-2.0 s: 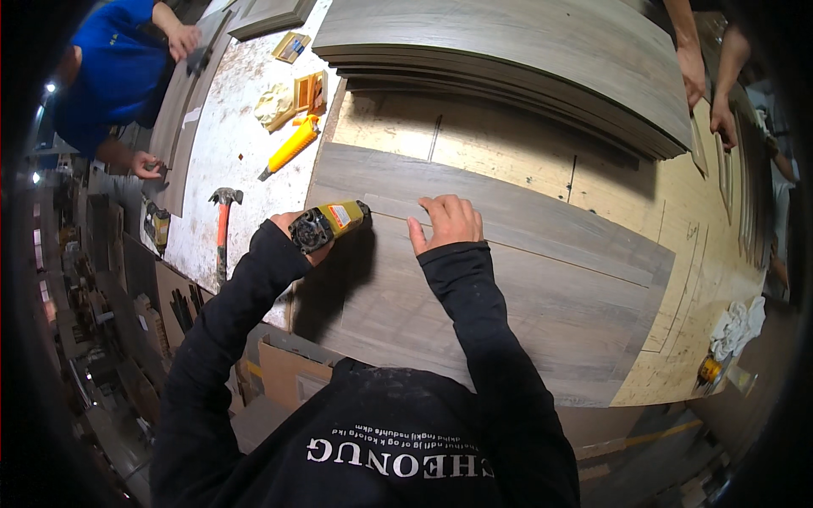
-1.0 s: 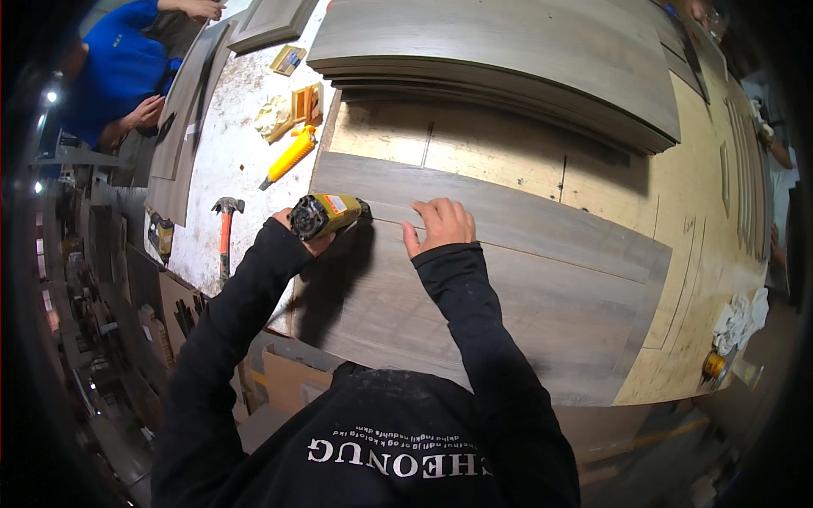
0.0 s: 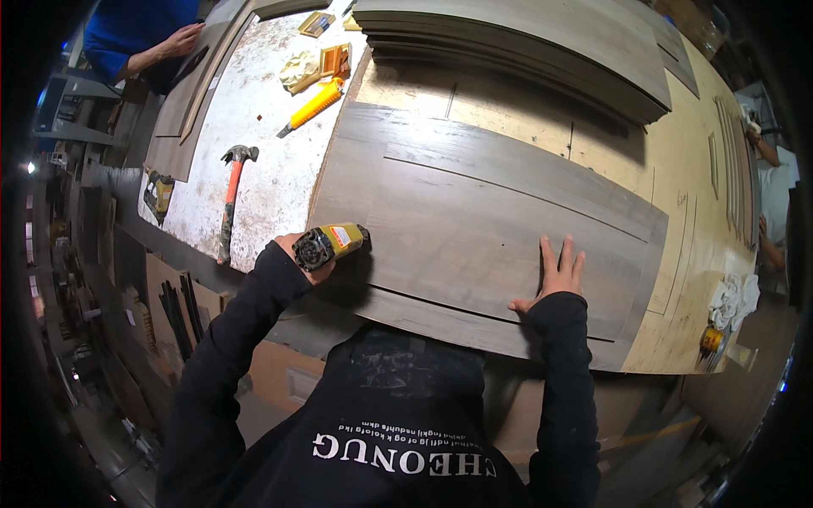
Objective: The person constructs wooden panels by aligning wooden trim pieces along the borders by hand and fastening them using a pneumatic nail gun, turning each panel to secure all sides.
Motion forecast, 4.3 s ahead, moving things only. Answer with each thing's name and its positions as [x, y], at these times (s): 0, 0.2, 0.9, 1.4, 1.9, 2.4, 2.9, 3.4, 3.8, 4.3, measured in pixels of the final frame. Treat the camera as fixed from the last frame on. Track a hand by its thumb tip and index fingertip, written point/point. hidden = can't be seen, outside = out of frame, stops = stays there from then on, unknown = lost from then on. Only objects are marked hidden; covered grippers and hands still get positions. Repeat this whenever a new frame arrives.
yellow and black pneumatic nail gun: [330, 244] [331, 244] [331, 246] [342, 193] [339, 205] [380, 316] [381, 308] [431, 331] [456, 329] [474, 337]
left hand: [329, 267]/[328, 244] [330, 267]/[328, 246] [333, 267]/[328, 250] [345, 216]/[343, 198] [340, 228]/[335, 211] [389, 340]/[380, 316] [395, 327]/[382, 316] [443, 352]/[426, 332] [461, 355]/[451, 326] [479, 358]/[468, 338]

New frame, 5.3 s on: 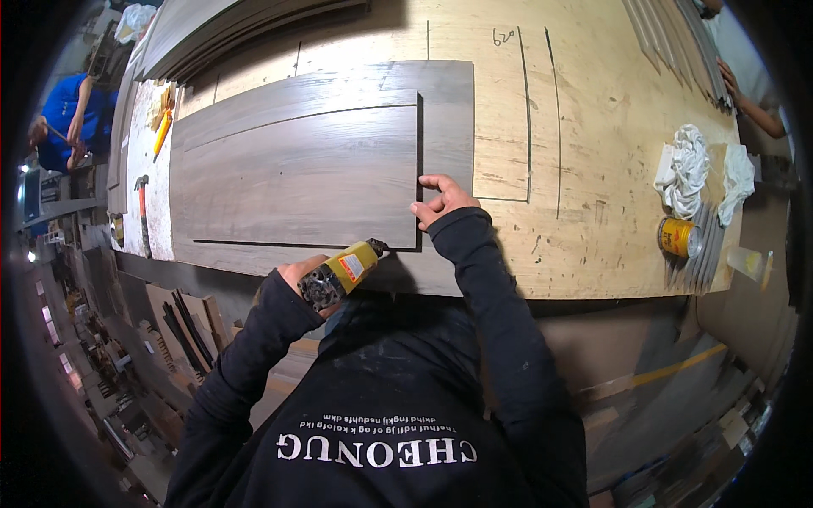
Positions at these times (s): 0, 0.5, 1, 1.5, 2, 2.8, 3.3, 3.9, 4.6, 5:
yellow and black pneumatic nail gun: [342, 273] [282, 276] [286, 272] [337, 277] [359, 279] [367, 266] [316, 244] [367, 188] [360, 110] [371, 106]
left hand: [340, 295]/[332, 270] [291, 296]/[281, 281] [292, 291]/[283, 272] [338, 302]/[328, 276] [361, 300]/[348, 274] [364, 288]/[352, 257] [302, 270]/[301, 224] [359, 212]/[359, 179] [365, 132]/[356, 115] [371, 129]/[362, 114]
right hand: [418, 209]/[427, 185] [420, 208]/[430, 186] [424, 210]/[433, 187] [418, 208]/[427, 185] [415, 210]/[424, 186] [417, 203]/[425, 179] [420, 187]/[429, 174] [410, 198]/[422, 188] [406, 141]/[422, 122] [410, 138]/[425, 119]

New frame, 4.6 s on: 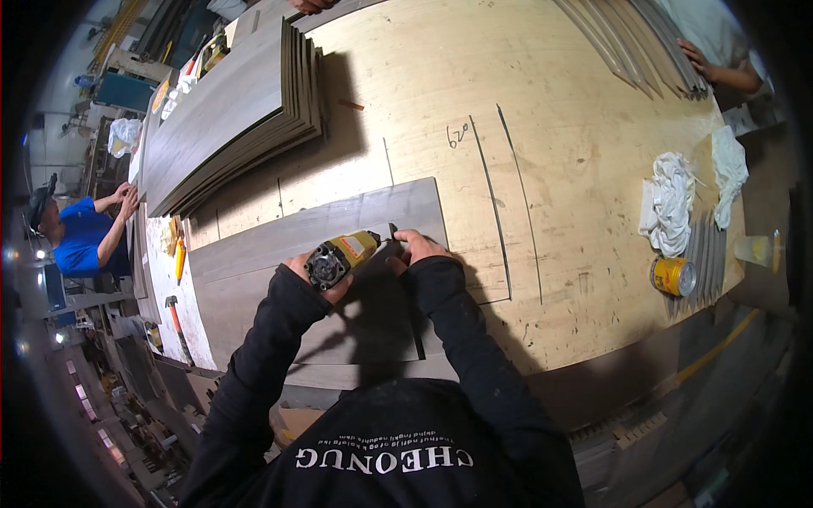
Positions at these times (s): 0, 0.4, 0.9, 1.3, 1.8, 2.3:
yellow and black pneumatic nail gun: [342, 257] [351, 248] [346, 247] [345, 236] [318, 261] [266, 251]
left hand: [350, 279]/[340, 259] [355, 273]/[345, 254] [354, 271]/[345, 251] [354, 260]/[348, 241] [325, 292]/[318, 269] [271, 272]/[272, 259]
right hand: [393, 260]/[403, 237] [394, 259]/[404, 235] [392, 259]/[403, 236] [393, 259]/[404, 237] [396, 257]/[408, 235] [407, 226]/[416, 213]

